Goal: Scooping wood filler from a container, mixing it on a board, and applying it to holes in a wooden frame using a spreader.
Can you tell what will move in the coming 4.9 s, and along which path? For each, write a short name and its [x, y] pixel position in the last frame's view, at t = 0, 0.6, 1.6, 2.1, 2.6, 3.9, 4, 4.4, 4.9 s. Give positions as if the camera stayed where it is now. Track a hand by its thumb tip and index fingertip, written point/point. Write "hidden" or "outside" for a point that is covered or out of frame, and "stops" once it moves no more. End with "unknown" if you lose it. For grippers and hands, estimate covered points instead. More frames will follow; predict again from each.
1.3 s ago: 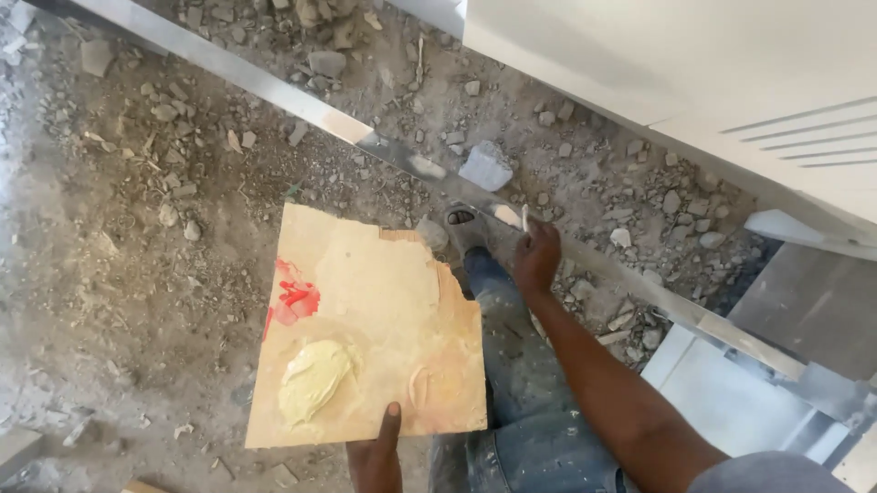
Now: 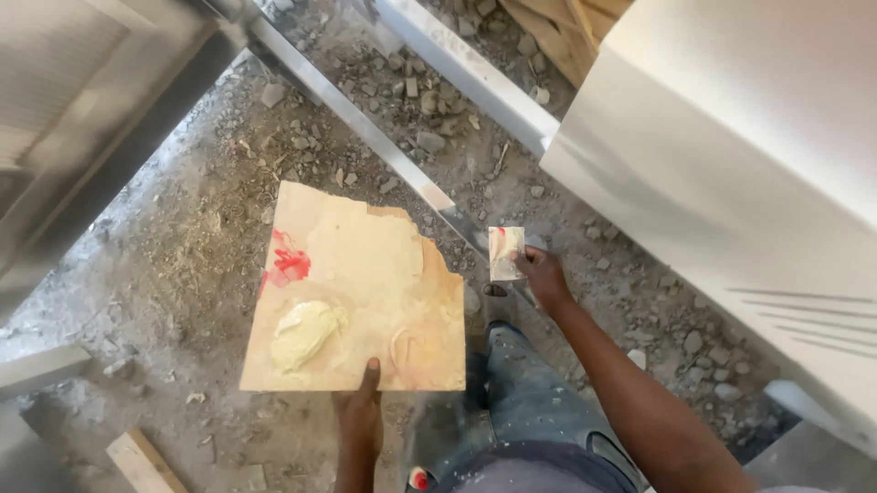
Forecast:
plywood mixing board with filler: [354, 294] [306, 174] outside outside outside hidden hidden hidden hidden
small flat filler spreader: [506, 253] [473, 171] [493, 6] outside outside [487, 56] [483, 60] [415, 97] [359, 101]
left hand: [374, 359]/[363, 343] [323, 222]/[322, 219] [385, 13]/[397, 25] outside outside [415, 170]/[411, 173] [444, 159]/[443, 183] [277, 43]/[280, 70] [283, 24]/[281, 47]
right hand: [508, 251]/[503, 259] [477, 162]/[474, 163] [508, 16]/[495, 7] outside outside [491, 50]/[491, 57] [488, 54]/[488, 60] [422, 96]/[425, 104] [368, 103]/[361, 103]

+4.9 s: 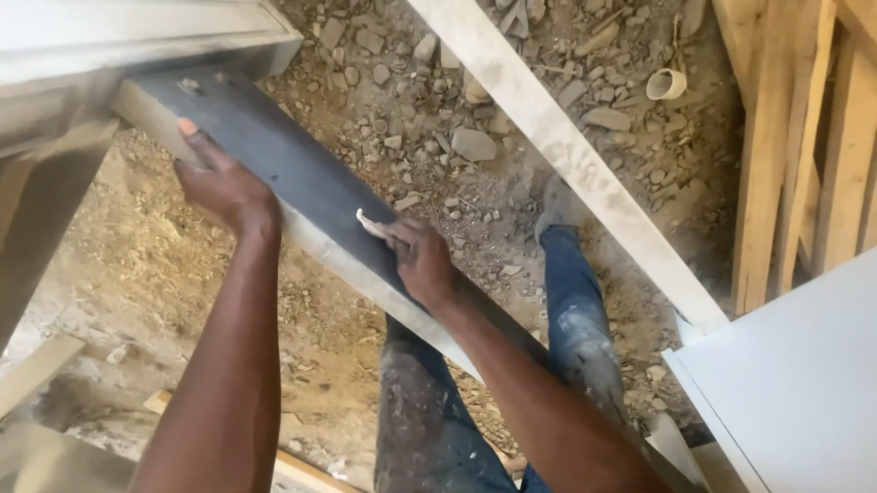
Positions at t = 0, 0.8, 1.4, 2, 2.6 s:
small flat filler spreader: [375, 227] [397, 257] [385, 246] [362, 234] [380, 242]
right hand: [392, 235]/[378, 231] [415, 260]/[399, 254] [405, 237]/[396, 232] [382, 240]/[362, 234] [400, 232]/[388, 227]

